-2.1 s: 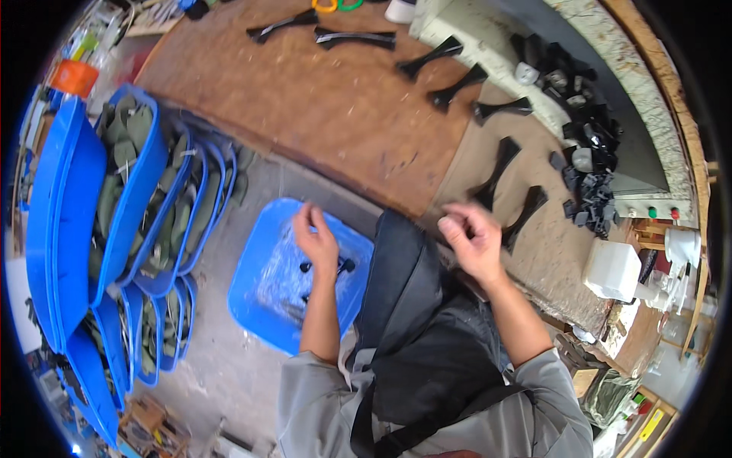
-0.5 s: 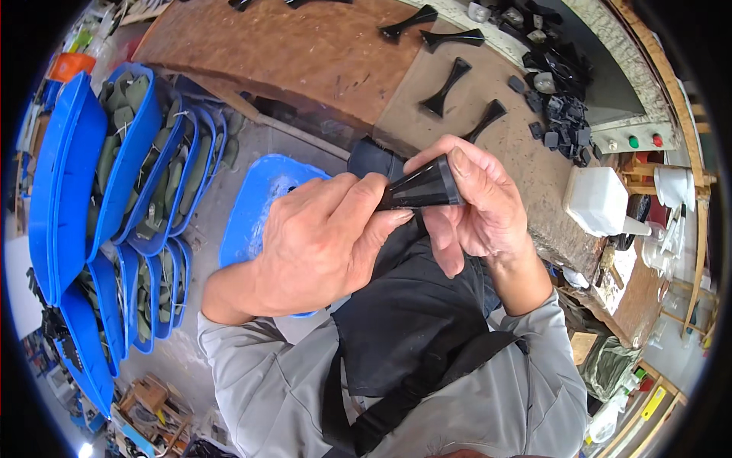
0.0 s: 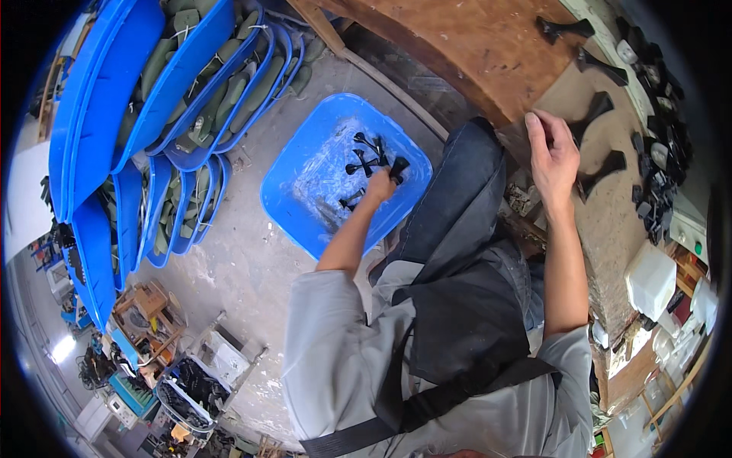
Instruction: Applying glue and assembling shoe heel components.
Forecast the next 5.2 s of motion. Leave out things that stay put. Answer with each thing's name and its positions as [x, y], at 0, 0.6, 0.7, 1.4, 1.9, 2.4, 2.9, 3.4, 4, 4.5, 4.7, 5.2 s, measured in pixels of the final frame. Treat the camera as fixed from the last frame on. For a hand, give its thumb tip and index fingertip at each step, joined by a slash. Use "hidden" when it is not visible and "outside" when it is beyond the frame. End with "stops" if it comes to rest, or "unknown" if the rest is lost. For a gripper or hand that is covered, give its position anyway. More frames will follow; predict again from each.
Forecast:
glossy black shoe heel: [565, 27] [565, 27] [563, 26] [604, 248] [556, 228] [417, 163] hidden hidden hidden hidden hidden hidden
glossy black shoe heel: [588, 118] [588, 118] [588, 118] [588, 118] [588, 118] [588, 118] [588, 118] [596, 114] [625, 339] [621, 332] [548, 258] [372, 195]
left hand: [392, 178]/[390, 174] [520, 33]/[514, 20] [561, 33]/[549, 21] [597, 251]/[632, 232] [560, 257]/[558, 233] [413, 177]/[414, 174] [391, 142]/[386, 138] [592, 127]/[589, 111] [604, 321]/[637, 316] [600, 338]/[611, 313] [544, 264]/[541, 248] [376, 194]/[370, 188]
right hand: [530, 119]/[535, 112] [518, 125]/[527, 123] [513, 125]/[520, 122] [656, 276]/[635, 236] [634, 227]/[583, 214] [557, 191]/[553, 170] [595, 208]/[590, 200] [604, 208]/[597, 195] [639, 359]/[634, 332] [658, 330]/[632, 322] [630, 269]/[606, 241] [607, 207]/[600, 203]

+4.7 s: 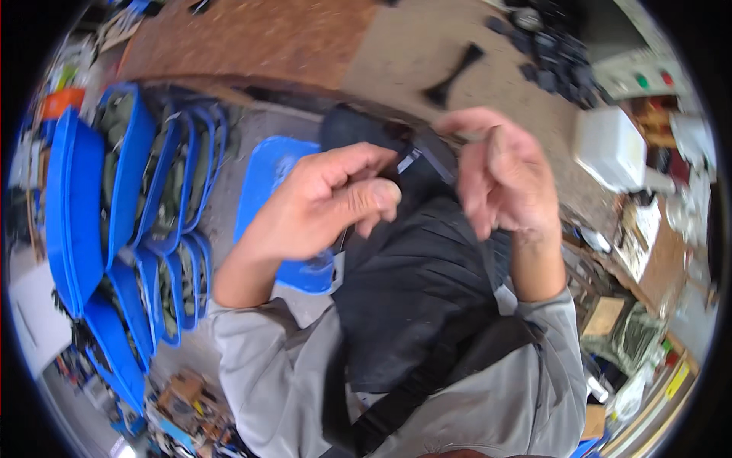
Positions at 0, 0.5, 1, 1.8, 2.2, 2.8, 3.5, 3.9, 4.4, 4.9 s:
glossy black shoe heel: [389, 177] [325, 215] hidden hidden hidden hidden hidden hidden hidden hidden
glossy black shoe heel: [453, 76] [453, 76] [457, 68] [441, 132] [393, 141] [328, 199] hidden hidden hidden hidden
glossy black shoe heel: outside outside outside outside outside outside outside [438, 102] [369, 167] [332, 180]
left hand: [383, 186]/[389, 174] [329, 212]/[322, 209] [468, 90]/[453, 71] [451, 163]/[438, 119] [399, 149]/[413, 163] [327, 209]/[322, 208] outside [431, 126]/[433, 83] [393, 191]/[375, 138] [359, 198]/[325, 152]
right hand: [491, 127]/[450, 122] [502, 103]/[497, 105] [519, 103]/[505, 95] [514, 122]/[461, 118] [458, 79]/[414, 121] [455, 81]/[459, 82] [455, 80]/[454, 80] [525, 108]/[460, 86] [494, 139]/[412, 131] [443, 119]/[360, 133]

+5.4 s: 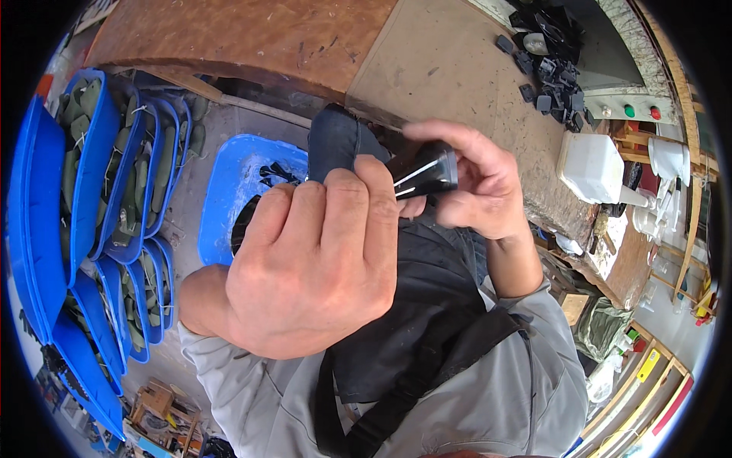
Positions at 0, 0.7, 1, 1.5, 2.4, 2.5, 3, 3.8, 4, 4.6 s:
glossy black shoe heel: [366, 195] [529, 247] [573, 264] [585, 296] [584, 286] [583, 291] [569, 277] [549, 167] [561, 195] [507, 411]
left hand: [377, 208]/[359, 163] [500, 254]/[539, 215] [548, 278]/[587, 248] [554, 293]/[583, 270] [547, 308]/[582, 284] [550, 308]/[586, 285] [534, 287]/[574, 267] [536, 166]/[530, 152] [546, 197]/[546, 178] unknown
right hand: [442, 179]/[408, 126] [552, 286]/[520, 181] [549, 294]/[566, 221] [586, 277]/[562, 250] [568, 317]/[572, 277] [566, 319]/[568, 279] [554, 307]/[555, 268] [523, 184]/[547, 140] [541, 204]/[539, 193] [505, 401]/[503, 400]

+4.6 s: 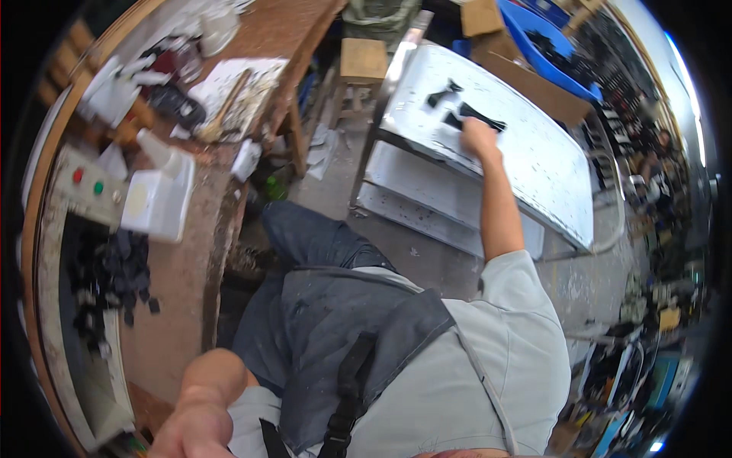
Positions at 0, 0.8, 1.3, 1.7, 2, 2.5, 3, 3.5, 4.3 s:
glossy black shoe heel: hidden [159, 457] [163, 454] [182, 455] [188, 439] [275, 426] hidden hidden hidden
glossy black shoe heel: outside outside outside outside outside outside outside outside [203, 452]
left hand: outside [160, 437]/[152, 439] [174, 443]/[154, 437] [199, 434]/[173, 431] [206, 422]/[189, 418] [282, 412]/[279, 413] [286, 388]/[286, 383] outside [214, 444]/[190, 442]
right hand: [468, 129]/[469, 128] [222, 347]/[206, 346] [150, 401]/[152, 407] [177, 406]/[175, 416] [161, 401]/[175, 412] [179, 366]/[178, 361] [179, 333]/[181, 326] [191, 345]/[191, 339] [184, 416]/[190, 432]

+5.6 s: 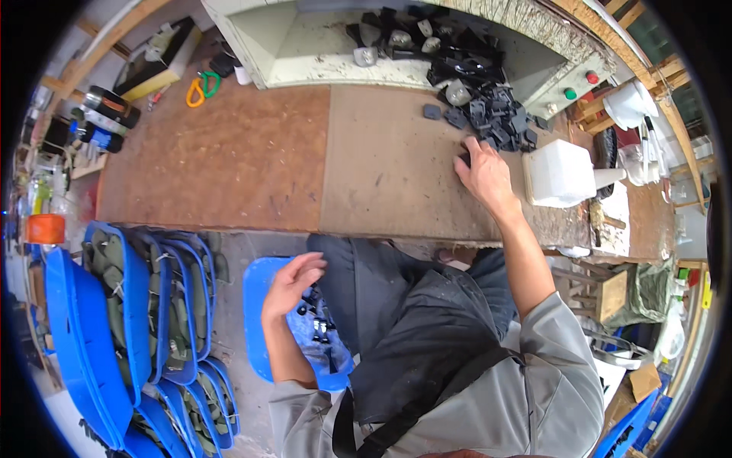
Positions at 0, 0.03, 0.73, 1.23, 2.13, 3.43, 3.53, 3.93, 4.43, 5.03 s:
glossy black shoe heel: hidden hidden [448, 86] [443, 142] [530, 210] [490, 218] [490, 216] [494, 215] [497, 212] [545, 280]
small black square heel tip: [467, 158] [467, 159] [493, 200] [492, 197] [579, 207] [598, 170] [599, 181] [538, 204] [528, 207] [584, 286]
left hand: [314, 273]/[314, 261] [320, 265]/[323, 251] [443, 116]/[453, 87] [428, 178]/[426, 167] [501, 220]/[536, 193] [484, 227]/[480, 213] [485, 226]/[481, 212] [493, 226]/[492, 212] [492, 225]/[491, 211] [536, 292]/[531, 258]
right hand: [461, 160]/[471, 150] [463, 161]/[471, 152] [480, 200]/[484, 198] [483, 211]/[487, 199] [564, 220]/[568, 202] [594, 185]/[595, 171] [599, 195]/[596, 177] [537, 228]/[537, 205] [521, 231]/[524, 210] [578, 291]/[542, 263]

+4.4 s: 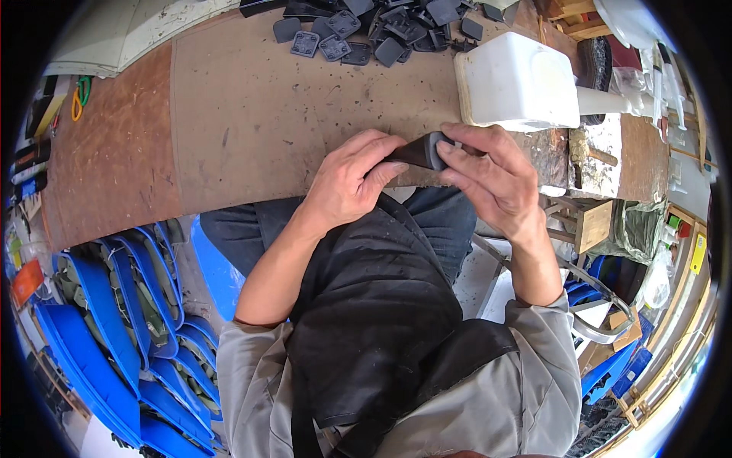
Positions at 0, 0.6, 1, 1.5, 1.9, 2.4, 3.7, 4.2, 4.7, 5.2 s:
glossy black shoe heel: [395, 155] [421, 338] [397, 377] [113, 182] stops
small black square heel tip: [440, 151] [503, 338] [485, 378] [116, 148] stops
glossy black shoe heel: [263, 5] [263, 5] [263, 5] [263, 5] [261, 6] [203, 73] [331, 129] [363, 276] [422, 274] [421, 168]
small black square heel tip: hidden hidden hidden hidden [401, 74] [398, 125] [530, 187] [525, 156] [519, 170] [580, 105]
left hand: [400, 168]/[399, 146] [428, 315]/[408, 272] [399, 352]/[385, 331] [126, 172]/[119, 169] [260, 19]/outside [223, 70]/[200, 31] [320, 144]/[317, 118] [388, 235]/[434, 205] [444, 277]/[472, 213] [417, 188]/[419, 136]
right hand: [442, 181]/[439, 151] [507, 324]/[443, 269] [482, 360]/[420, 302] [382, 96]/[394, 66] [413, 87]/[413, 72] [402, 146]/[408, 125] [551, 217]/[524, 166] [532, 178]/[528, 143] [524, 190]/[524, 157] [578, 125]/[583, 105]

